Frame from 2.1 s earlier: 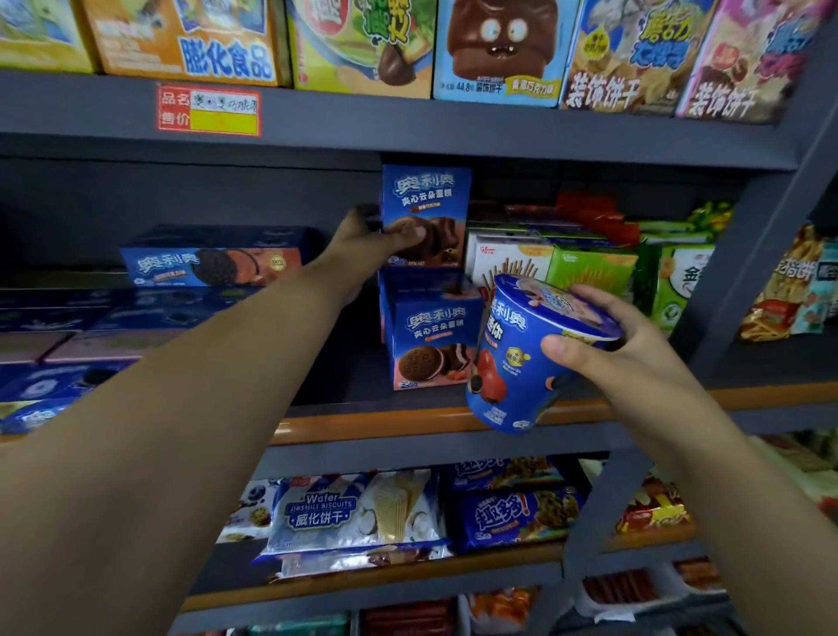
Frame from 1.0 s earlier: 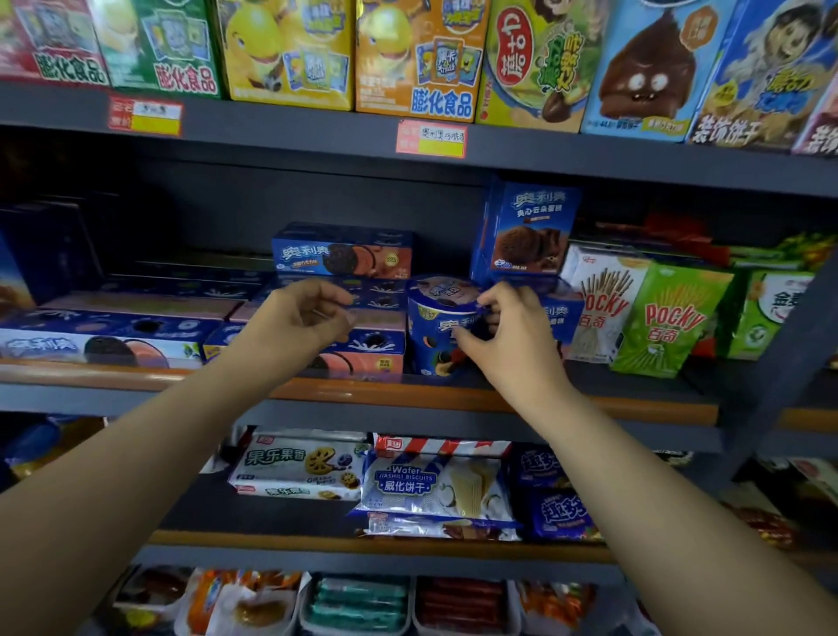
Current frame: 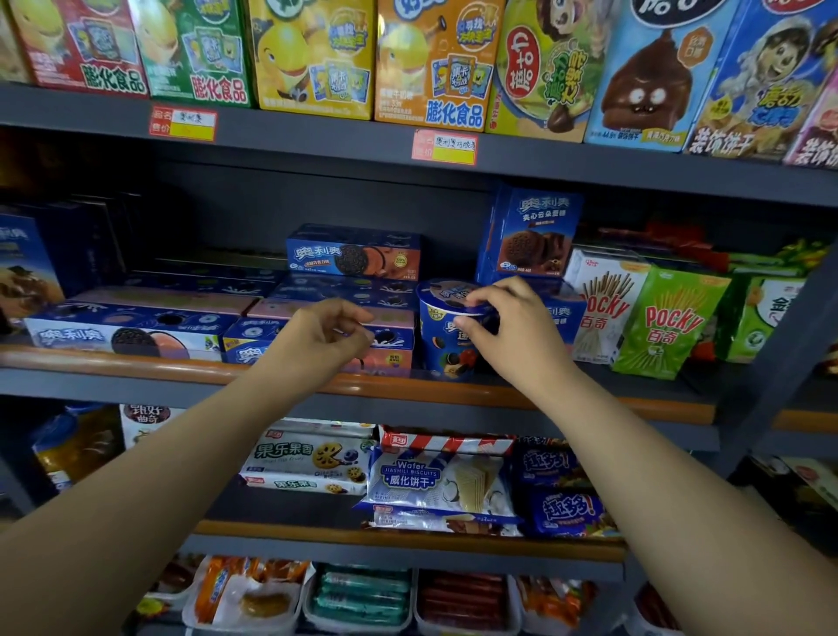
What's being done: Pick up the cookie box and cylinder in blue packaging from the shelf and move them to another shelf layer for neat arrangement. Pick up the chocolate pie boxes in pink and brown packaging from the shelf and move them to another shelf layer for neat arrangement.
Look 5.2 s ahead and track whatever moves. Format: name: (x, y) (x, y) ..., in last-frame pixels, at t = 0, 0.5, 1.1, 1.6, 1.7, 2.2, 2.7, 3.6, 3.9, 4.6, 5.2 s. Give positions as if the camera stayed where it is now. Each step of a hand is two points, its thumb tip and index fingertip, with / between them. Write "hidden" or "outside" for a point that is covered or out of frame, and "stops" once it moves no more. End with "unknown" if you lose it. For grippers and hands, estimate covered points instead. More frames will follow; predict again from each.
blue Oreo mini cup: (453, 329) (452, 312) stops
left hand: (372, 332)/(375, 322) (359, 303)/(364, 291) outside outside outside outside outside outside outside outside outside
right hand: (457, 317)/(467, 296) (479, 280)/(489, 250) outside outside outside outside outside outside outside outside outside

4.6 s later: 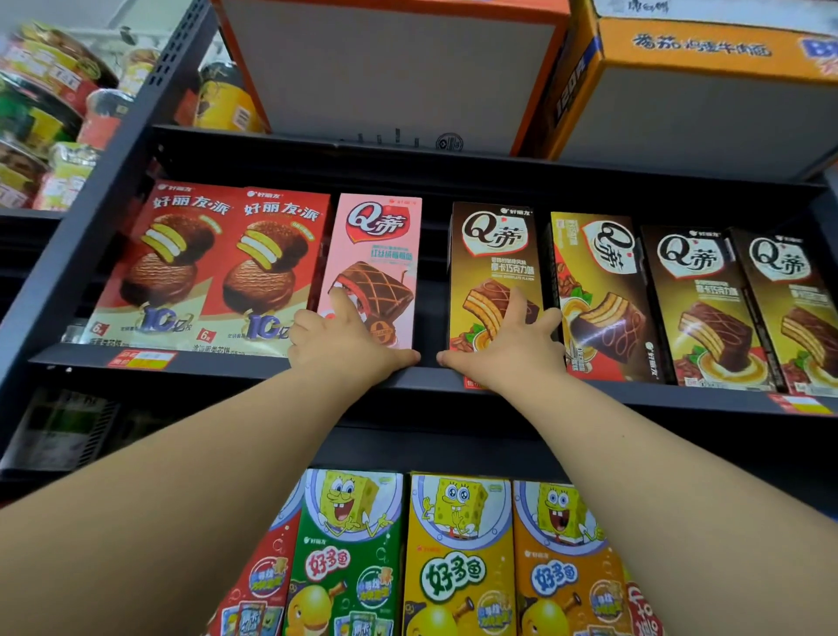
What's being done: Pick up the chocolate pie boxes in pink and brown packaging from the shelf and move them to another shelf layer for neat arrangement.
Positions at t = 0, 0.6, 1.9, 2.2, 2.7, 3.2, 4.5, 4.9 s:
pink chocolate pie box: (373, 273) (371, 273) (363, 311) stops
brown and gold chocolate pie box: (495, 282) (495, 282) (494, 309) stops
left hand: (421, 350)/(335, 295) (413, 345)/(330, 307) (252, 633)/(262, 532) outside/(305, 580) outside/(309, 578) outside/(323, 586) outside/(300, 542) (324, 584)/(311, 445)
right hand: (441, 355)/(516, 288) (444, 345)/(544, 302) (373, 628)/(388, 510) outside/(414, 543) outside/(497, 559) outside/(505, 561) (397, 598)/(405, 514) (369, 569)/(413, 452)

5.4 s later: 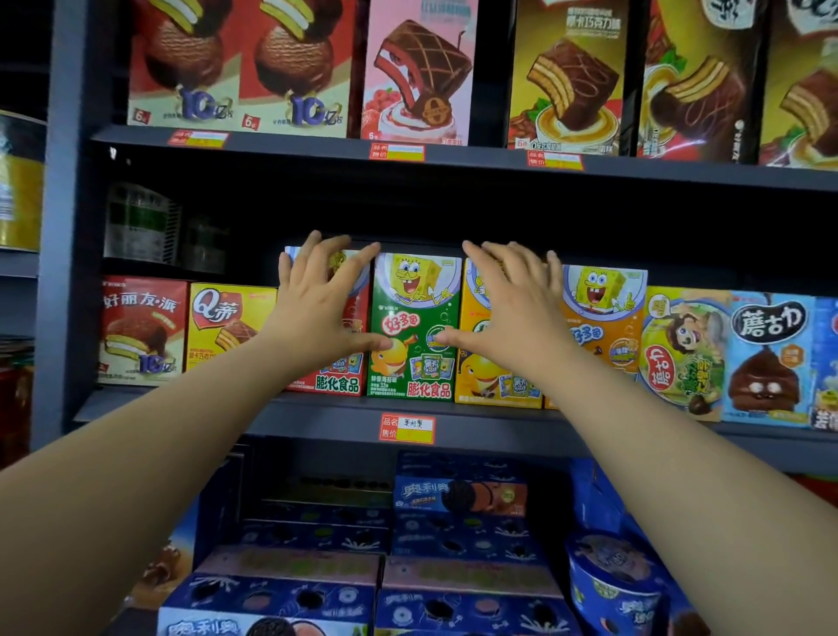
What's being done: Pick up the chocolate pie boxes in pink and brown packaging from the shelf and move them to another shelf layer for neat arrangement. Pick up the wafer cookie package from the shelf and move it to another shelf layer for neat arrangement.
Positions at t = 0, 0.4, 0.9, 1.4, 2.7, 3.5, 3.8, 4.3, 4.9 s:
blue Oreo mini cup: (615, 586) (615, 586) (615, 586) (615, 586) (619, 601) (600, 604) stops
left hand: (392, 339)/(372, 238) (437, 394)/(455, 306) (461, 401)/(496, 316) (499, 389)/(489, 327) (615, 613)/(601, 559) (777, 596)/(733, 506) (762, 580)/(721, 501) (761, 596)/(730, 529) outside
right hand: (432, 331)/(467, 235) (561, 356)/(607, 262) (586, 373)/(618, 270) (596, 366)/(626, 281) (683, 600)/(694, 543) (784, 570)/outside (770, 580)/outside (790, 579)/outside outside

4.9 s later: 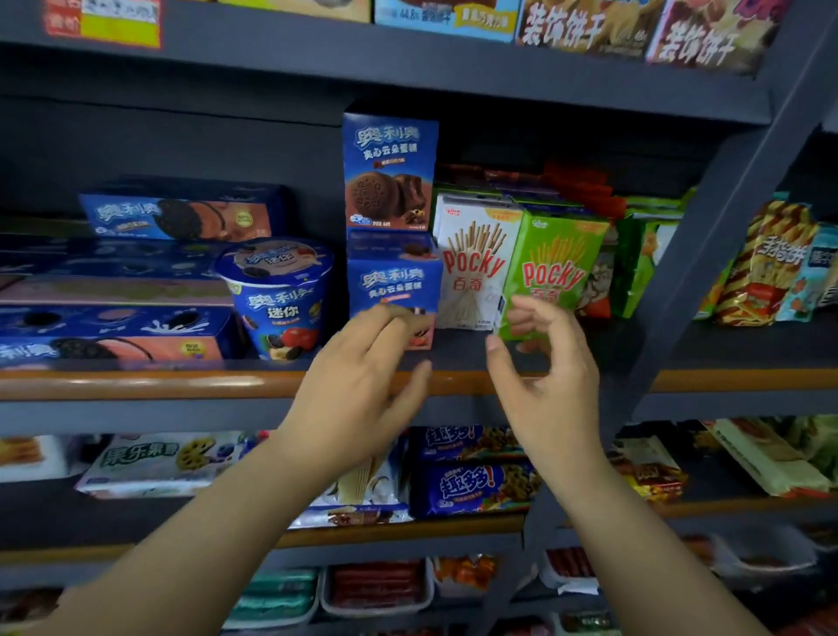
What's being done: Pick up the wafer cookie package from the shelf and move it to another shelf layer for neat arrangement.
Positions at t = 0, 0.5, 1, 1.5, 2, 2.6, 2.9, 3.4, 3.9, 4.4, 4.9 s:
blue and white wafer package: (360, 483) (360, 483) (326, 470) (332, 467) (327, 472) stops
left hand: (425, 358)/(421, 323) (291, 508)/(280, 482) (258, 502)/(251, 496) (262, 489)/(249, 485) (239, 508)/(224, 493) (35, 540)/(37, 528) outside (46, 545)/(65, 526) (375, 539)/(387, 519) (404, 526)/(413, 509) (400, 533)/(408, 516)
right hand: (494, 334)/(509, 299) (393, 490)/(406, 457) (386, 468)/(397, 475) (390, 469)/(401, 471) (393, 470)/(415, 448) (177, 514)/(189, 471) (191, 485)/(184, 455) (156, 486)/(167, 452) (466, 508)/(475, 469) (458, 492)/(467, 460) (456, 495)/(463, 465)

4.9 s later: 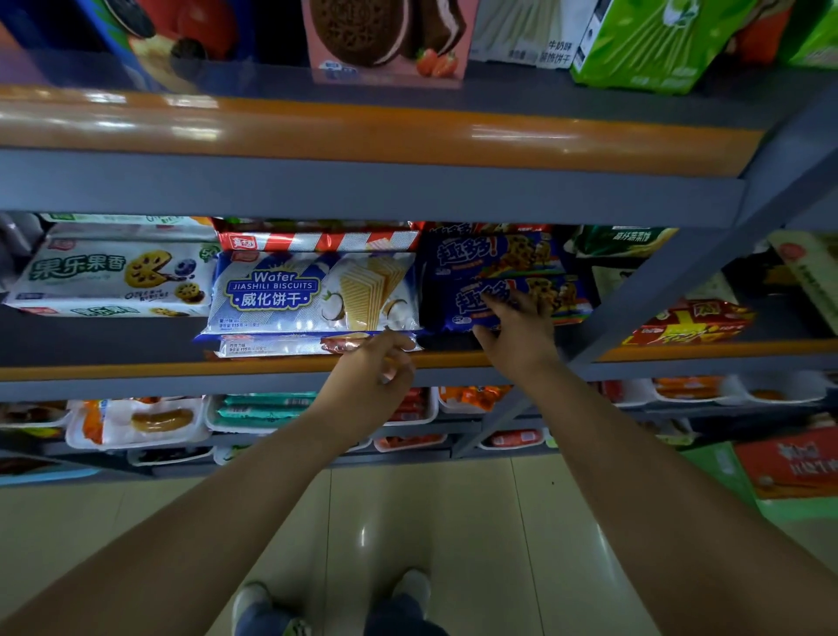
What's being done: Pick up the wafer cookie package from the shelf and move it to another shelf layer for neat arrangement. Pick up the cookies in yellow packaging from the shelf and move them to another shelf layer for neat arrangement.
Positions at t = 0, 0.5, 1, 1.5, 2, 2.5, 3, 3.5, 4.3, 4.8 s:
pale yellow cracker package: (812, 273) (812, 273) (812, 273) (812, 273) (812, 273) (812, 273) (813, 291) outside outside outside
left hand: (406, 364)/(417, 346) (400, 373)/(409, 358) (597, 443)/(599, 427) (722, 466)/(724, 441) (725, 399)/(728, 381) (832, 393)/(823, 392) (822, 336)/(820, 328) outside outside outside
right hand: (473, 325)/(483, 293) (490, 327)/(492, 296) (677, 440)/(680, 419) (813, 498)/(826, 477) (802, 425)/(794, 410) outside outside outside outside outside

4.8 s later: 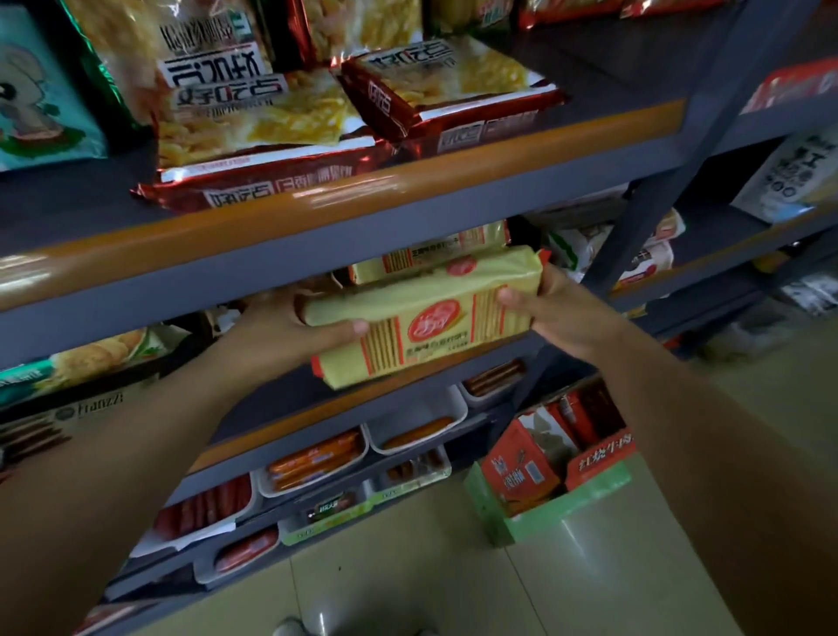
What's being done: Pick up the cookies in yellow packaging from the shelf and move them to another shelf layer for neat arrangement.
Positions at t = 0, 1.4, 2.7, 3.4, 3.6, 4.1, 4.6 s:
pale yellow cracker package: (426, 317) (452, 259) (464, 268) stops
cream Franzzi cookie package: (72, 420) (72, 420) (72, 420) (52, 426) (47, 404) (258, 398) (280, 390)
left hand: (376, 324)/(348, 278) (385, 297)/(365, 277) (150, 426)/(138, 399) outside outside (177, 434)/(174, 408) (231, 415)/(226, 410)
right hand: (494, 294)/(481, 275) (501, 265)/(515, 226) (268, 387)/(268, 354) (120, 426)/(122, 394) (125, 412)/(106, 370) (322, 406)/(310, 354) (333, 387)/(328, 355)

